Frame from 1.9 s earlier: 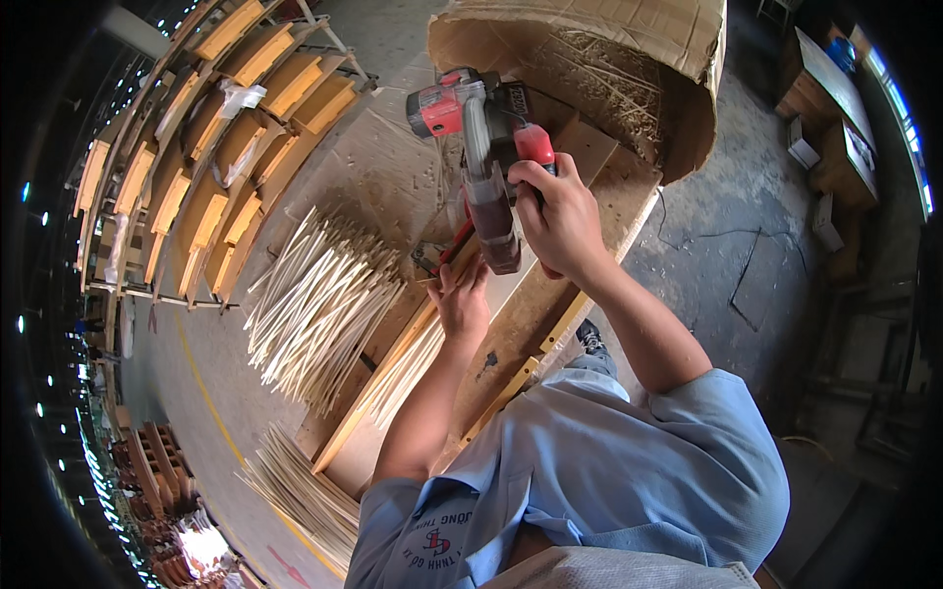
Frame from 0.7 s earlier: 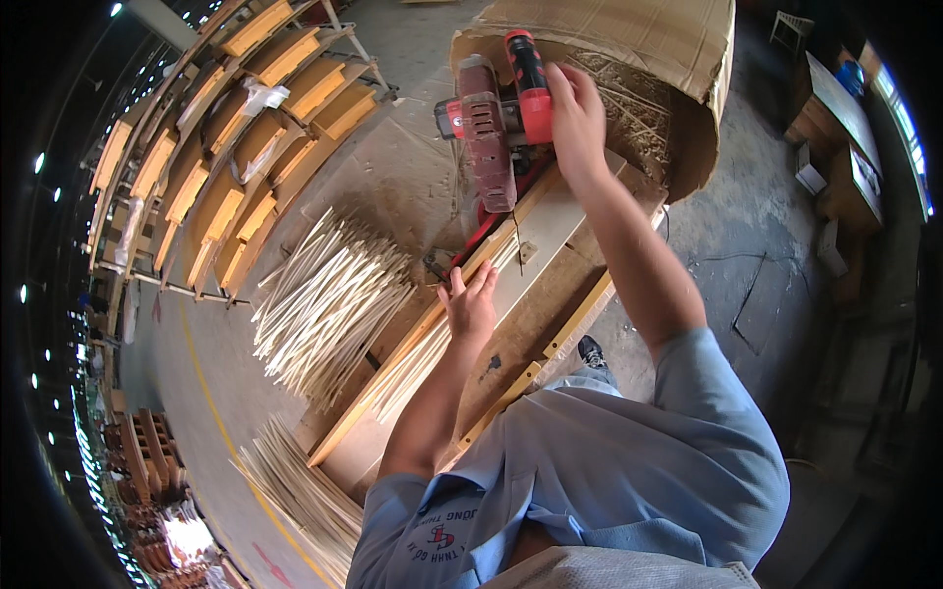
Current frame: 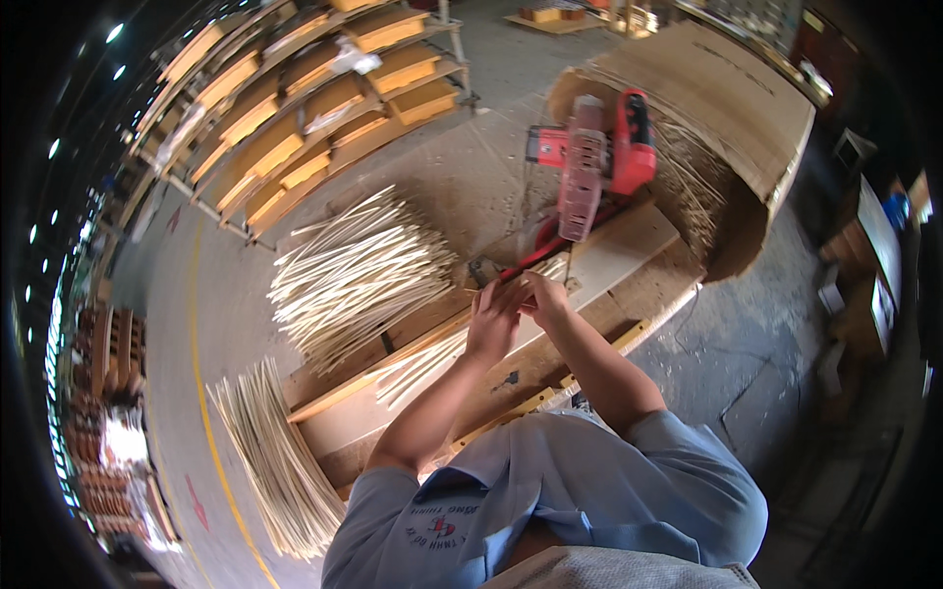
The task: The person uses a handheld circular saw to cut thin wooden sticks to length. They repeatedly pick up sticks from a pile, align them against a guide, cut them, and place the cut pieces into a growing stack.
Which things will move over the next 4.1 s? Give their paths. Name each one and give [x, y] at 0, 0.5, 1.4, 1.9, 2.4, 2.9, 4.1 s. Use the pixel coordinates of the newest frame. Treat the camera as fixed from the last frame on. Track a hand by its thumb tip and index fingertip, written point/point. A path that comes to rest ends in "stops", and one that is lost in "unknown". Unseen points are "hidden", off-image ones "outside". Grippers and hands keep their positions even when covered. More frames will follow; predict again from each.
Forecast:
bunch of thin wooden sticks: [463, 339] [413, 292] [333, 241] hidden hidden hidden hidden
left hand: [516, 315]/[526, 286] [407, 298]/[406, 284] [349, 243]/[337, 239] [355, 204]/[346, 199] [370, 222]/[367, 222] [369, 211]/[361, 214] [360, 215]/[345, 215]
right hand: [524, 267]/[520, 277] [476, 276]/[477, 276] [472, 345]/[469, 322] [475, 345]/[472, 323] stops

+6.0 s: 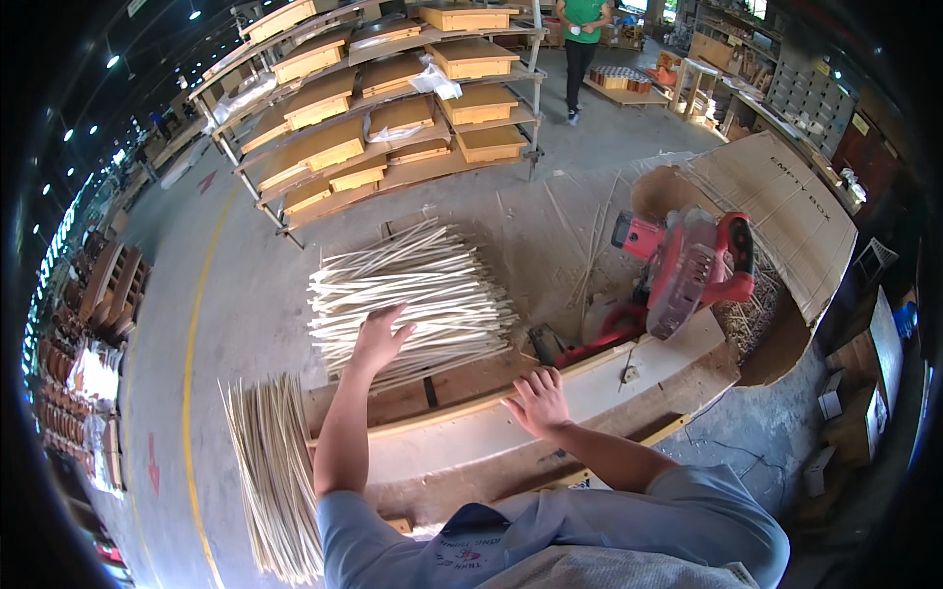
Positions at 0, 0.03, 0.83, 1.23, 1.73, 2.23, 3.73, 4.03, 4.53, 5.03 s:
bunch of thin wooden sticks: hidden hidden hidden [314, 473] [320, 468] [347, 462] [332, 464] [351, 428] [453, 350] [527, 360]
left hand: [416, 324]/[406, 301] [414, 334]/[405, 312] [340, 517]/[334, 511] [317, 515]/[312, 508] [324, 503]/[322, 499] [316, 502]/[301, 494] [310, 498]/[318, 503] [367, 478]/[367, 479] [505, 434]/[501, 413] [541, 421]/[541, 411]
right hand: [505, 403]/[516, 383] [504, 401]/[514, 382] [342, 473]/[355, 477] [321, 486]/[337, 488] [326, 483]/[337, 489] [347, 475]/[352, 487] [334, 484]/[339, 484] [360, 461]/[356, 464] [482, 427]/[472, 422] [577, 427]/[524, 398]

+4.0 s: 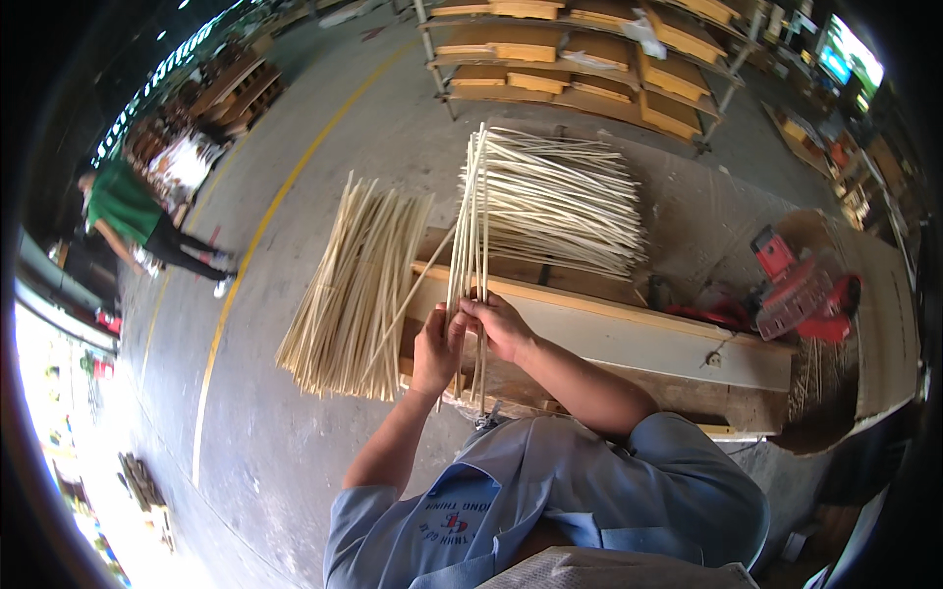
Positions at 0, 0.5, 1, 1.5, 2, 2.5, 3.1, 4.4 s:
bunch of thin wooden sticks: [470, 265] [601, 237] [653, 280] [670, 304] [664, 294] [592, 235] [591, 241] [623, 356]
left hand: [458, 316]/[453, 319] [601, 342]/[606, 323] [628, 354]/[632, 346] [645, 371]/[644, 360] [643, 357]/[641, 358] [623, 236]/[643, 254] [630, 256]/[644, 276] [625, 364]/[606, 354]
right hand: [458, 299]/[451, 301] [605, 311]/[593, 307] [692, 344]/[658, 300] [674, 334]/[681, 330] [684, 300]/[675, 314] [690, 289]/[648, 298] [616, 344]/[616, 352] [705, 375]/[708, 364]

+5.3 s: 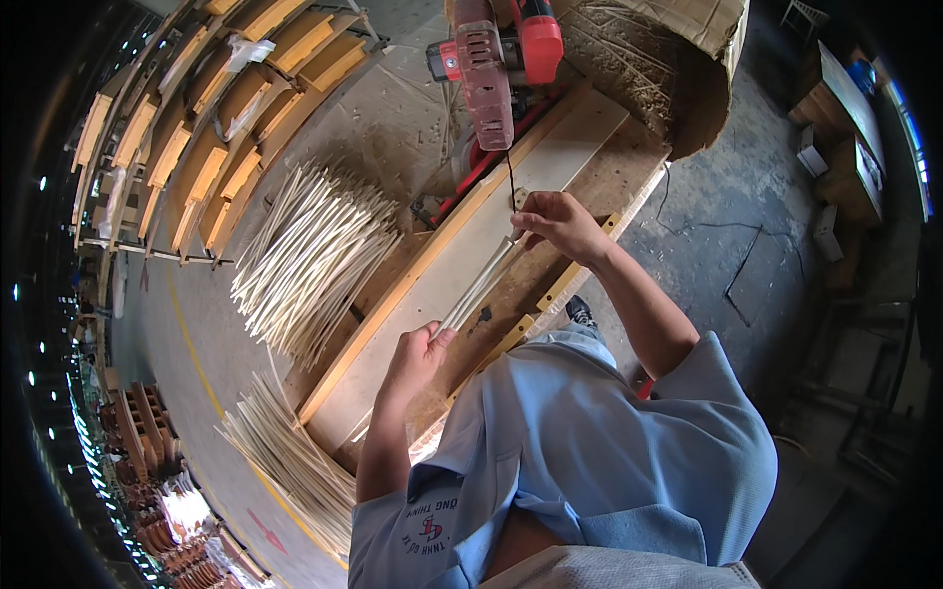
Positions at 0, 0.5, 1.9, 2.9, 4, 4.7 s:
bunch of thin wooden sticks: [451, 320] [460, 320] [481, 307] [493, 306] stops
thin wooden stick: hidden hidden hidden [410, 321] [417, 319] [440, 261]
left hand: [452, 327]/[446, 343] [466, 322]/[472, 337] [477, 323]/[467, 327] [447, 299]/[434, 308] [447, 298]/[439, 310] [452, 251]/[447, 255]
right hand: [512, 217]/[516, 224] [520, 213]/[526, 225] [579, 178]/[569, 183] [507, 268]/[506, 265] [507, 264]/[512, 260] [530, 178]/[530, 169]

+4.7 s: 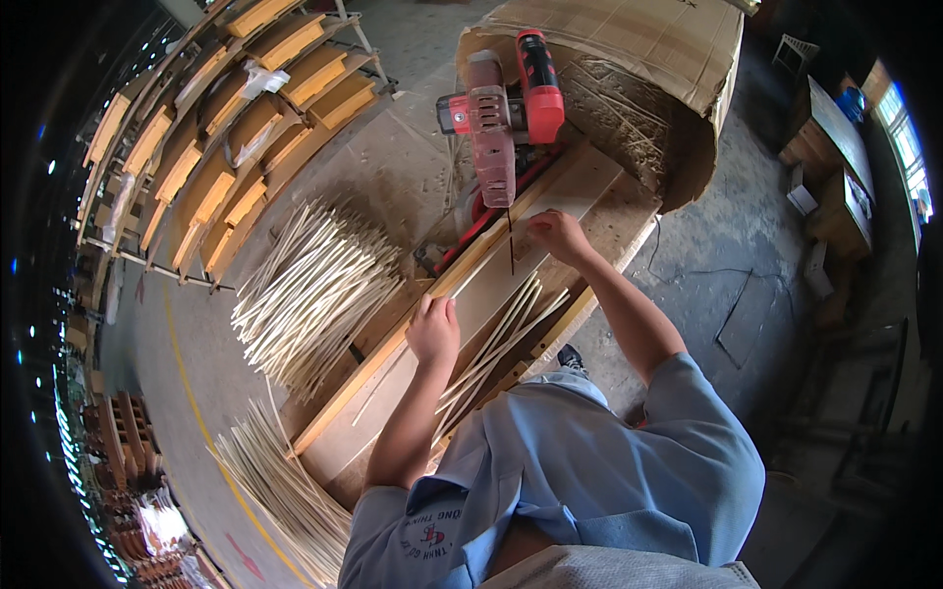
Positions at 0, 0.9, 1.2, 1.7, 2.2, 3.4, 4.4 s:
thin wooden stick: [439, 309] [439, 301] [444, 296] [448, 291] [453, 295] [445, 292] [445, 292]
left hand: [451, 300]/[446, 304] [457, 290]/[451, 291] [465, 287]/[460, 276] [480, 268]/[486, 251] [488, 268]/[486, 251] [495, 265]/[486, 256] [495, 264]/[488, 255]
right hand: [527, 232]/[527, 223] [509, 227]/[513, 220] [515, 225]/[518, 218] [513, 229]/[514, 224] [519, 236]/[519, 230] [536, 270]/[533, 269] [554, 276]/[549, 267]

